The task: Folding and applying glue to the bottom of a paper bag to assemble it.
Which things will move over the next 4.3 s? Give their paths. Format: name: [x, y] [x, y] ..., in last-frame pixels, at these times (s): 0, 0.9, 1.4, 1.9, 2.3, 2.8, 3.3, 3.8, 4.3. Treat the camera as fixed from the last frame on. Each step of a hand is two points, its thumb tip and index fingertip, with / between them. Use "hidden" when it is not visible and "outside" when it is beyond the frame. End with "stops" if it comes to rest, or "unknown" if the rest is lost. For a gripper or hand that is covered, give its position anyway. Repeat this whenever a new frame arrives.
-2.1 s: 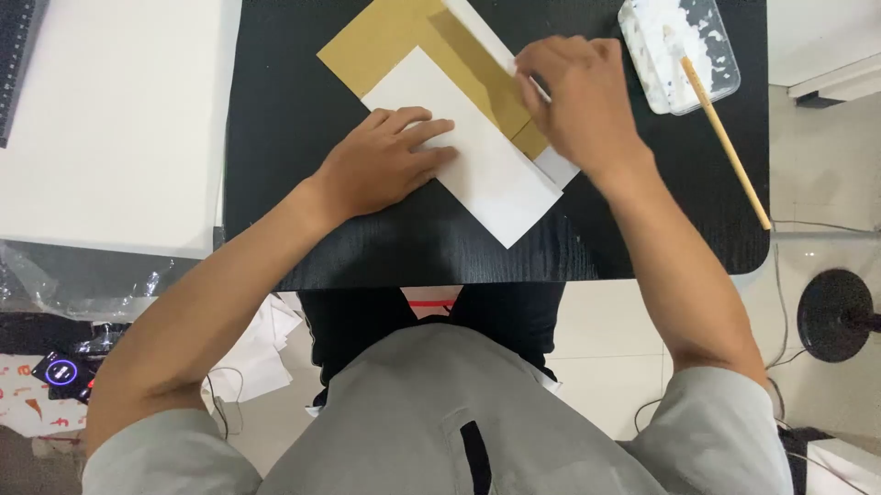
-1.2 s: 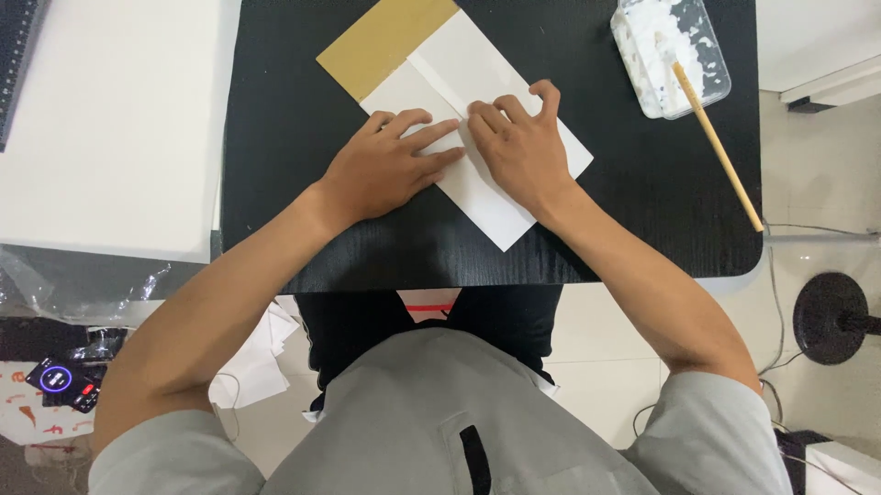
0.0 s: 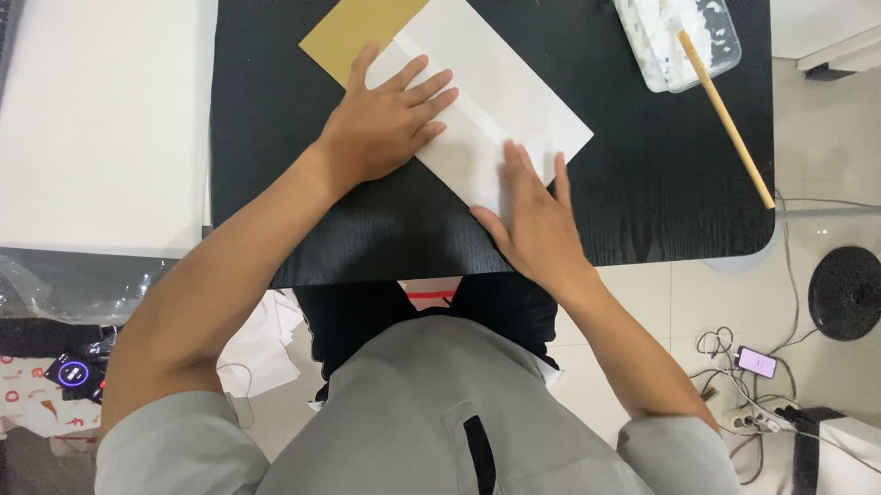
white paper bag with tan cardboard insert: [461, 100] [453, 105] [449, 103] [447, 99] [448, 99] [444, 97] [438, 94] [432, 96] [439, 101]
left hand: [442, 125]/[455, 92] [423, 113]/[442, 87] [422, 106]/[439, 87] [419, 107]/[438, 87] [419, 106]/[437, 87] [414, 102]/[433, 89] [411, 104]/[431, 94] [486, 160]/[498, 126] [489, 200]/[508, 169]
right hand: [474, 208]/[509, 145] [522, 216]/[513, 191] [558, 203]/[562, 215] [530, 213]/[534, 181] [512, 221]/[515, 177] [496, 209]/[507, 162] [476, 211]/[490, 140] [478, 205]/[479, 161] [671, 161]/[711, 138]

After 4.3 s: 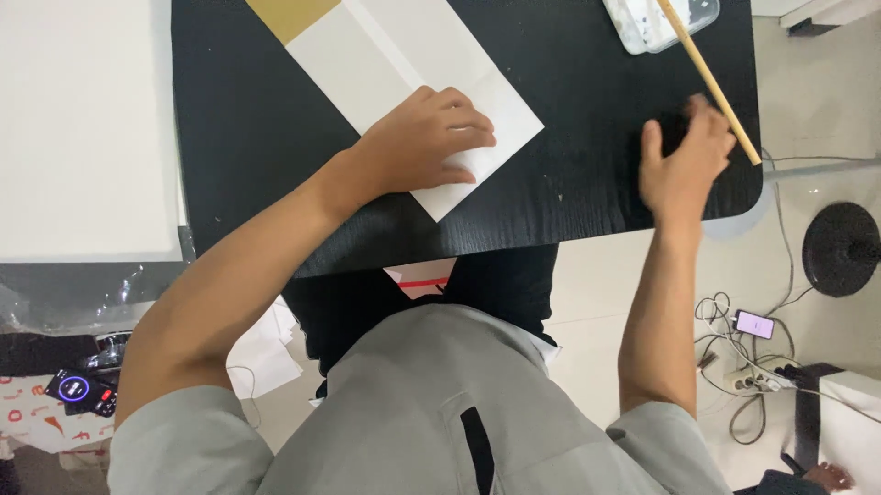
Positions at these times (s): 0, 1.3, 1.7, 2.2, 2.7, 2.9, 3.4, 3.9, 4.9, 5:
wooden-handled glue brush: [703, 69] [731, 54] [728, 56] [748, 93] [656, 217] [650, 211] [646, 209] [754, 175] [716, 65] [716, 65]
left hand: [471, 180]/[486, 146] [478, 178]/[491, 156] [484, 162]/[466, 166] [482, 165]/[473, 169] [486, 164]/[480, 172] [485, 166]/[479, 172] [488, 166]/[483, 170] [464, 179]/[476, 180] [376, 94]/[384, 63] [375, 97]/[385, 70]
right hand: [653, 125]/[692, 99] [730, 44]/[726, 23] [727, 50]/[724, 30] [781, 114]/[775, 106] [670, 213]/[653, 208] [661, 205]/[643, 202] [650, 202]/[635, 200] [816, 194]/[792, 196] [673, 136]/[688, 113] [644, 155]/[640, 143]

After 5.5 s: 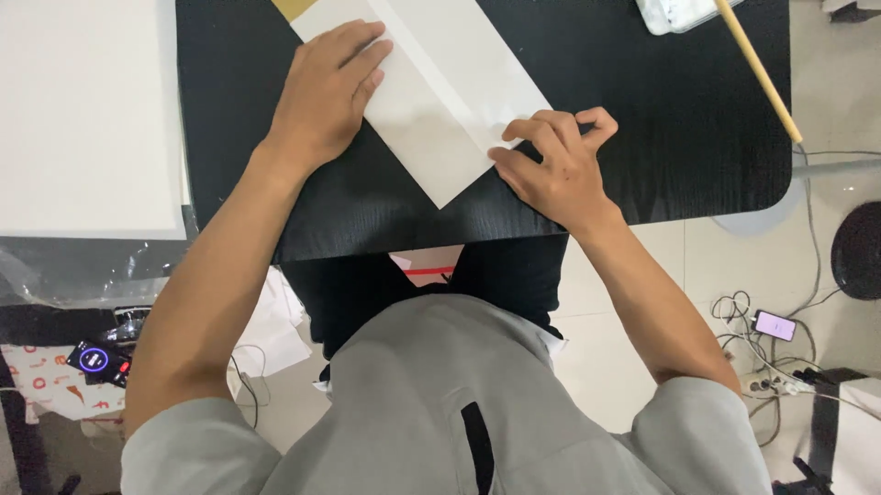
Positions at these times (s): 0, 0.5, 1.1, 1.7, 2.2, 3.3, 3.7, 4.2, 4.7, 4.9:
white paper bag with tan cardboard insert: [423, 66] [421, 66] [417, 57] [401, 53] [399, 42] [390, 23] [391, 26] [392, 25] stops
left hand: [375, 71]/[386, 44] [370, 66]/[385, 44] [371, 74]/[385, 52] [400, 131]/[394, 66] [373, 112]/[373, 103] [387, 40]/[371, 15] [411, 5]/[406, 1] [422, 7]/outside [348, 77]/[341, 79] [345, 76]/[341, 79]
right hand: [500, 133]/[497, 155] [508, 166]/[524, 170] [472, 185]/[479, 135] [438, 175]/[444, 99] [489, 75]/[478, 40] [468, 50]/[470, 45] [467, 50]/[470, 46] [467, 53]/[469, 48] [473, 43]/[474, 45] [476, 53]/[477, 49]

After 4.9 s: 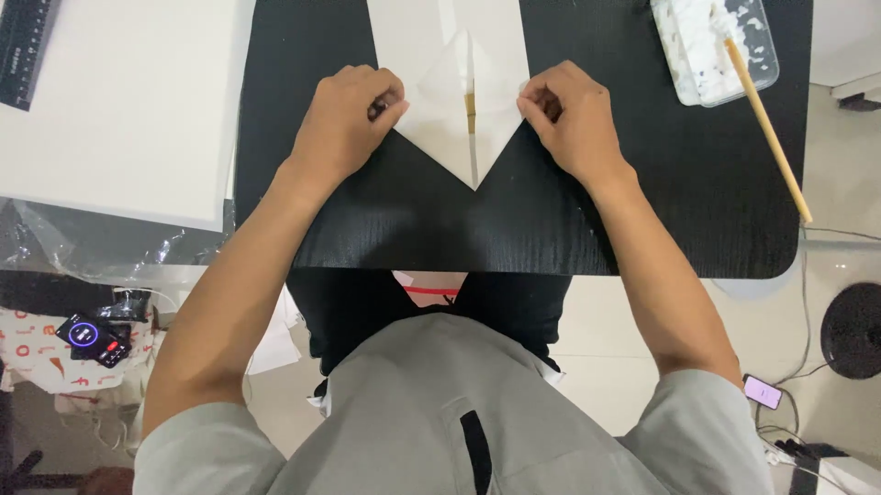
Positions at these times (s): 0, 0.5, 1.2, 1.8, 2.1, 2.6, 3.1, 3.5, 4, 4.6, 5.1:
white paper bag with tan cardboard insert: [456, 62] [456, 64] [449, 62] [452, 63] [450, 55] [444, 49] [442, 48] [447, 46] stops
left hand: [400, 104]/[396, 107] [399, 102]/[401, 106] [401, 102]/[396, 110] [399, 103]/[400, 107] [405, 99]/[406, 104] [403, 99]/[404, 111] [404, 98]/[404, 112] [413, 77]/[411, 82] [447, 37]/[442, 43] [456, 10]/[449, 20] [457, 14]/[457, 18]
right hand: [522, 101]/[524, 98] [496, 190]/[479, 180] [405, 182]/[402, 141] [457, 222]/[466, 193] [529, 88]/[538, 39] [485, 61]/[487, 22] [487, 57]/[485, 12] [507, 77]/[508, 40] [506, 77]/[510, 42] stops

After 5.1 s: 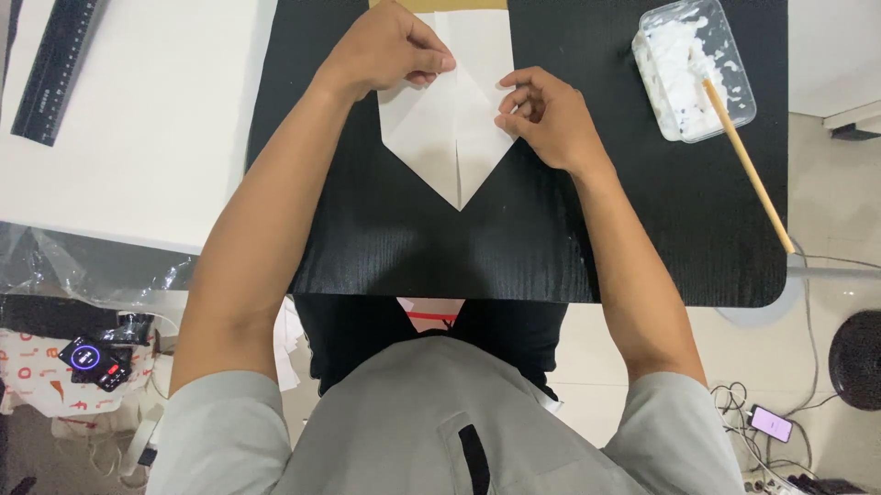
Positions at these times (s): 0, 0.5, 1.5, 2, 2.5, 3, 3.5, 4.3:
left hand: [450, 61]/[451, 63] [450, 59]/[446, 68] [405, 131]/[407, 120] [405, 132]/[411, 109] [422, 169]/[414, 176] [400, 125]/[400, 113] [411, 108]/[410, 93] [416, 100]/[389, 82]
right hand: [497, 118]/[500, 89] [497, 117]/[500, 89] [485, 125]/[478, 107] [476, 112]/[468, 72] [491, 144]/[484, 138] [492, 146]/[491, 137] [496, 102]/[492, 80] [418, 105]/[421, 90]

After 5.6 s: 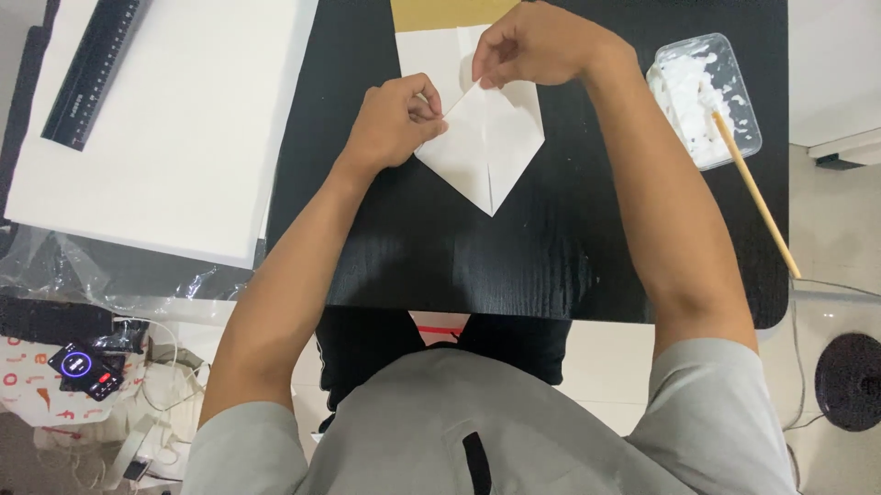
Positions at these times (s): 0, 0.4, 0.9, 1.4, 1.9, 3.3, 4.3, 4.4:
left hand: [447, 124]/[436, 117] [445, 126]/[446, 110] [472, 56]/[472, 67] [477, 70]/[477, 81] [487, 79]/[482, 84] [453, 118]/[454, 114] [446, 151]/[468, 150] [450, 156]/[473, 147]
right hand: [480, 81]/[479, 83] [513, 101]/[509, 96] [509, 108]/[508, 106] [510, 108]/[508, 105] [500, 93]/[497, 94] [507, 110]/[509, 110] [509, 151]/[493, 154] [513, 154]/[492, 156]

